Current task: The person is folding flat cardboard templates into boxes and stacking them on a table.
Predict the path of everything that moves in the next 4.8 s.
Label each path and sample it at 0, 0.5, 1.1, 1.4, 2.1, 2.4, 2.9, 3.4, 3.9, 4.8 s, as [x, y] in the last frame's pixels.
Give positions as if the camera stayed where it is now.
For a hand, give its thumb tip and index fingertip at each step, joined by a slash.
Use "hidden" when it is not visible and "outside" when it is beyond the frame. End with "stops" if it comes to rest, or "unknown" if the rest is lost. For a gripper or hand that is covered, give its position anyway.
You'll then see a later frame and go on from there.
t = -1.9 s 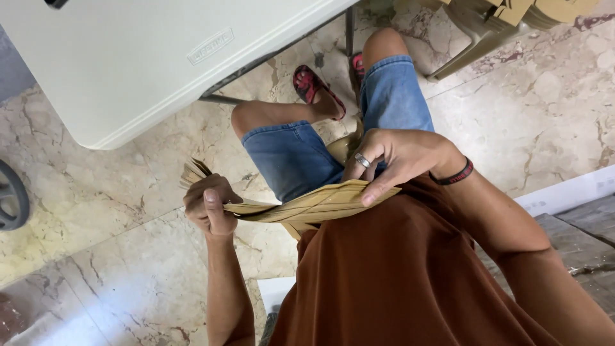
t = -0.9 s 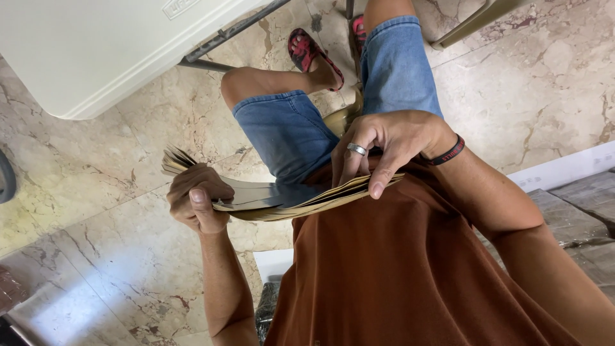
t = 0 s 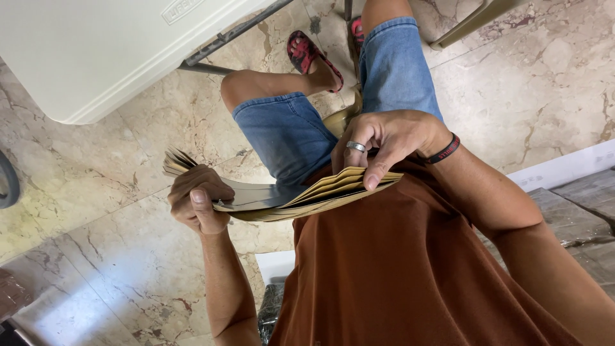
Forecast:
stack of flat brown cardboard box templates: [283, 202] [285, 200] [286, 159] [287, 148] [284, 152] [278, 153] [264, 168] [265, 171] [273, 163] [268, 165]
left hand: [195, 195]/[231, 200] [197, 192]/[230, 200] [195, 128]/[214, 162] [192, 126]/[217, 160] [182, 141]/[213, 163] [178, 141]/[210, 166] [179, 144]/[207, 171] [179, 154]/[208, 176] [184, 152]/[213, 171] [184, 154]/[212, 171]
right hand: [361, 195]/[360, 189] [365, 194]/[357, 190] [349, 136]/[324, 119] [335, 126]/[325, 113] [320, 121]/[311, 115] [320, 128]/[309, 118] [315, 124]/[293, 115] [316, 161]/[298, 141] [323, 152]/[304, 132] [319, 168]/[287, 126]

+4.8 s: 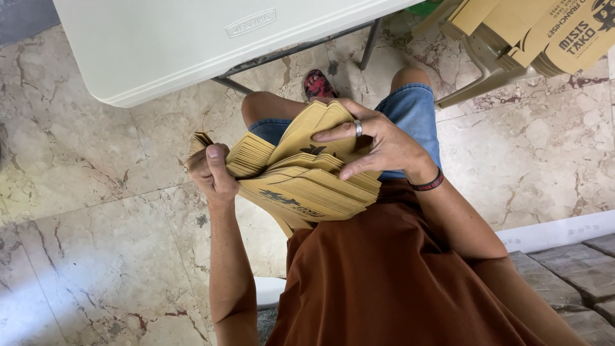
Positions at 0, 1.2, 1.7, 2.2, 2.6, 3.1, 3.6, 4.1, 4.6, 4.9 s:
left hand: [211, 150]/[230, 172] [219, 141]/[222, 174] [223, 141]/[223, 172] [219, 143]/[237, 166] [220, 146]/[238, 167] [225, 138]/[225, 170] [231, 133]/[234, 165] [229, 138]/[227, 170] stops
right hand: [338, 181]/[317, 139] [329, 184]/[311, 135] [335, 163]/[316, 132] [333, 163]/[314, 132] [329, 156]/[325, 149] [326, 138]/[316, 126] [329, 169]/[313, 133] [335, 167]/[314, 137] stops

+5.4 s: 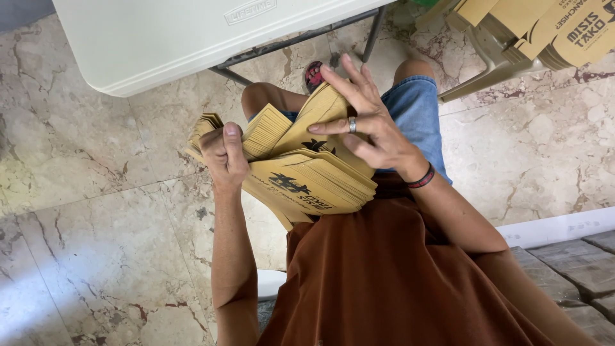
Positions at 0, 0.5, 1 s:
right hand: [338, 136]/[313, 131] [331, 178]/[310, 130] [331, 168]/[313, 132]

